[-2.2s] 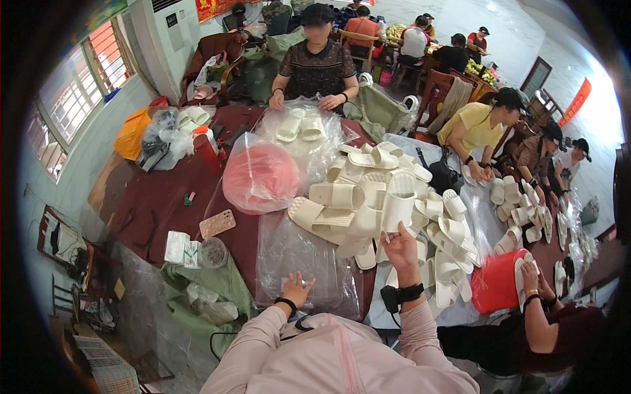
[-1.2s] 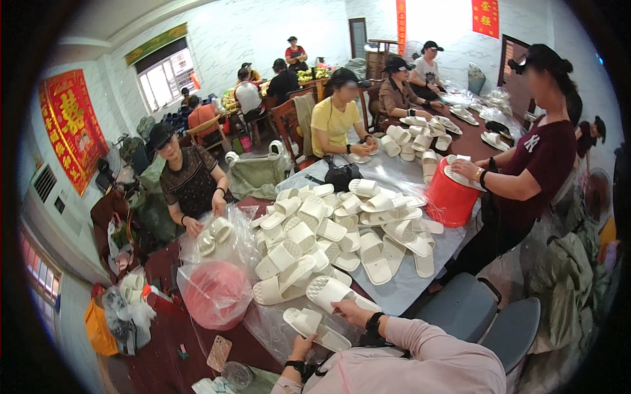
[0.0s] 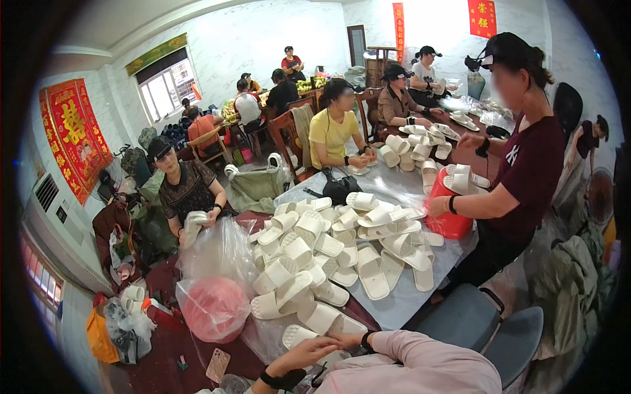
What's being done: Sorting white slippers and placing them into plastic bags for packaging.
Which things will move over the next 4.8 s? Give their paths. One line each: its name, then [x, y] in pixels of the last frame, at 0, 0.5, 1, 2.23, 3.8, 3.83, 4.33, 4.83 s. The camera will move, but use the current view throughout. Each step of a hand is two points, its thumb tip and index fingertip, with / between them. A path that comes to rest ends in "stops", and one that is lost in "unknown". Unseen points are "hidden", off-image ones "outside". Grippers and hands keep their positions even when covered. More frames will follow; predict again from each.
white slipper: [327, 320] [327, 321] [326, 319] [322, 317] [321, 327] [322, 327] [317, 315] [323, 307]
white slipper: [299, 338] [310, 346] [311, 345] [299, 337] [301, 351] [302, 351] [309, 346] [336, 333]
left hand: [335, 348]/[340, 346] outside outside [391, 360]/[409, 342] [318, 372]/[312, 363] [319, 372]/[313, 364] [318, 372]/[321, 362] [320, 374]/[320, 360]
right hand: [334, 348]/[322, 338] [334, 347]/[321, 333] [334, 346]/[321, 334] [306, 362]/[300, 353] [334, 357]/[321, 350] [333, 359]/[321, 350] [318, 351]/[316, 339] [350, 329]/[339, 322]

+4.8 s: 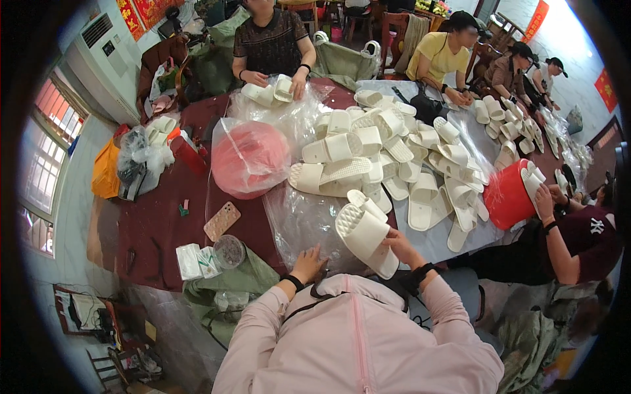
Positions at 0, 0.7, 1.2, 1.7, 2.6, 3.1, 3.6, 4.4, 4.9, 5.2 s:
white slipper: [369, 207] [340, 256] [378, 225] [359, 221] [391, 194] [385, 201] [359, 225] [383, 235] [446, 264] [452, 266]
white slipper: [366, 239] [367, 269] [358, 248] [327, 237] [361, 196] [354, 202] [338, 231] [374, 248] [436, 262] [443, 277]
clear plastic bag: [308, 227] [319, 228] [318, 222] [326, 215] [372, 178] [370, 182] [369, 220] [416, 258] [475, 286] [483, 292]
left hand: [318, 272]/[327, 257] [315, 250]/[324, 238] [340, 238]/[347, 222] [359, 249]/[372, 235] [361, 246]/[348, 216] [342, 248]/[336, 221] [336, 230]/[341, 213] [378, 239]/[389, 228] [429, 264]/[437, 249] [444, 273]/[450, 256]
right hand: [382, 243]/[374, 230] [372, 261]/[364, 259] [373, 250]/[372, 246] [357, 256]/[353, 245] [360, 227]/[369, 217] [354, 230]/[366, 222] [341, 240]/[341, 226] [375, 249]/[375, 232] [422, 291]/[422, 274] [434, 301]/[435, 295]

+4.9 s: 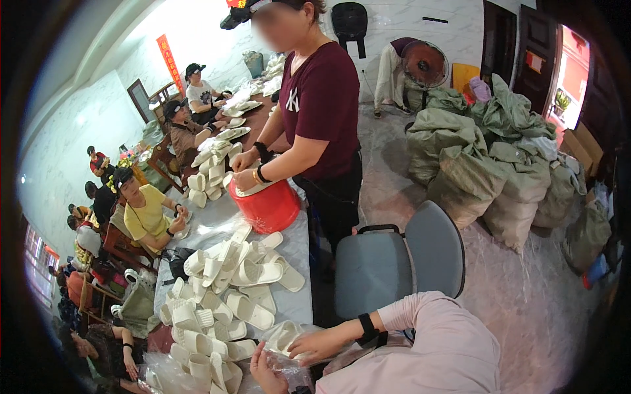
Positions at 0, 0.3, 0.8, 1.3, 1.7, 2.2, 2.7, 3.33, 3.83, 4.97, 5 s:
white slipper: [288, 334] [290, 331] [311, 352] [317, 391] outside outside outside hidden hidden hidden hidden
white slipper: [283, 346] [299, 341] [320, 361] [332, 390] outside outside outside hidden hidden hidden hidden
clear plastic bag: [283, 353] [293, 342] [309, 363] outside outside outside outside outside stops
left hand: [276, 362]/[268, 347] [287, 351]/[274, 339] [311, 369]/[307, 362] outside outside outside outside outside outside [314, 386]/[308, 382] [314, 385]/[309, 381]
right hand: [306, 365]/[294, 358] [328, 344]/[324, 340] [335, 344]/[332, 347] [329, 380]/[327, 383] outside outside outside outside [341, 360]/[339, 357] [255, 332]/[238, 323] [252, 331]/[236, 322]

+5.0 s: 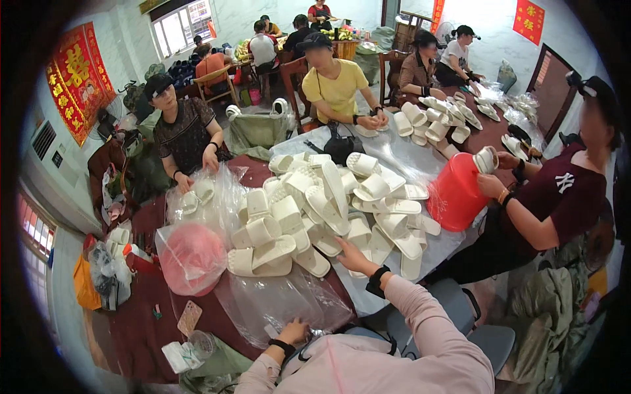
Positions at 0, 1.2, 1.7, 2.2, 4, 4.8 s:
white slipper: hidden hidden [340, 167] [284, 214] [294, 293] [290, 301]
left hand: [308, 333]/[308, 326] [317, 322]/[311, 314] [323, 323]/[313, 314] [325, 287]/[296, 271] [297, 295]/[294, 295] [297, 306]/[288, 306]
right hand: [339, 258]/[338, 237] [349, 205]/[350, 187] [350, 174]/[352, 159] [320, 227]/[315, 204] [327, 280]/[320, 273] [316, 301]/[302, 293]

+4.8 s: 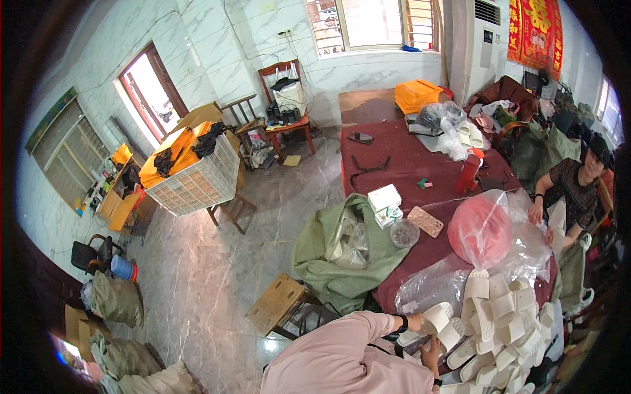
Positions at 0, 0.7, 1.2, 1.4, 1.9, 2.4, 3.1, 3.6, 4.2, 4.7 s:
white slipper: [427, 323] [427, 326] [433, 333] [437, 334] [437, 343] [419, 346] [396, 359] [401, 354] [405, 352] [417, 337]
white slipper: [449, 337] [453, 337] [458, 335] [461, 335] [461, 346] [442, 357] [419, 345] [419, 333] [427, 349] [436, 354]
clear plastic bag: [432, 291] [432, 291] [432, 291] [432, 291] [432, 291] [432, 291] [432, 291] [439, 311] stops
left hand: [421, 329]/[422, 320] [420, 333]/[421, 327] [414, 331]/[415, 327] [414, 330]/[417, 325] [413, 336]/[416, 333] [403, 320]/[413, 326] [409, 311]/[421, 313] [431, 316]/[433, 319] [426, 335]/[434, 335] [423, 352]/[437, 348]
right hand: [419, 347]/[431, 335] [424, 331]/[434, 330] [435, 339]/[438, 335] [437, 342]/[442, 337] [432, 353]/[440, 347] [415, 354]/[420, 354] [400, 361]/[403, 356] [407, 355]/[407, 347] [408, 358]/[414, 350] [410, 355]/[418, 350]

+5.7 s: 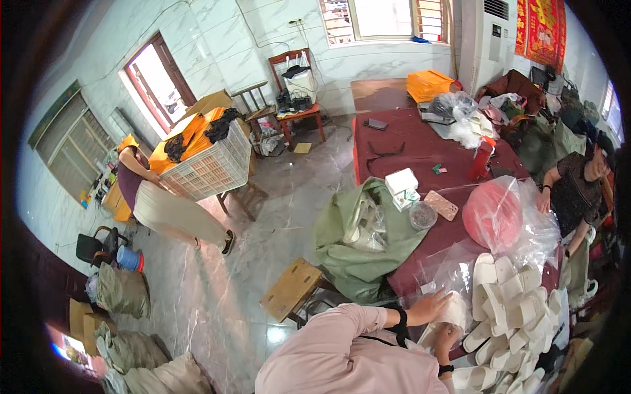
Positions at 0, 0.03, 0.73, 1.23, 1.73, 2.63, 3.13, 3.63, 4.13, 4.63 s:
white slipper: [444, 317] [444, 316] [446, 308] [453, 309] [473, 294] [449, 292] [422, 287] [415, 288] [406, 287] [411, 278]
white slipper: [457, 315] [458, 314] [459, 305] [462, 305] [483, 293] [462, 291] [443, 282] [433, 276] [427, 273] [433, 283]
clear plastic bag: [446, 281] [446, 280] [450, 275] [451, 266] [478, 255] [450, 267] [439, 243] [437, 238] [435, 239] [434, 257]
left hand: [442, 311]/[450, 294] [441, 308]/[449, 291] [437, 313]/[452, 300] [445, 327]/[461, 319] [457, 304]/[468, 285] [427, 295]/[436, 283] [416, 252]/[422, 247] [420, 234]/[424, 232] [413, 238]/[426, 227] [405, 252]/[422, 243]
right hand: [448, 323]/[444, 326] [447, 323]/[444, 324] [444, 321]/[447, 318] [451, 320]/[455, 315] [467, 307]/[461, 302] [441, 305]/[446, 296] [430, 294]/[434, 286] [421, 292]/[422, 286] [414, 291]/[414, 285] [415, 284]/[415, 280]

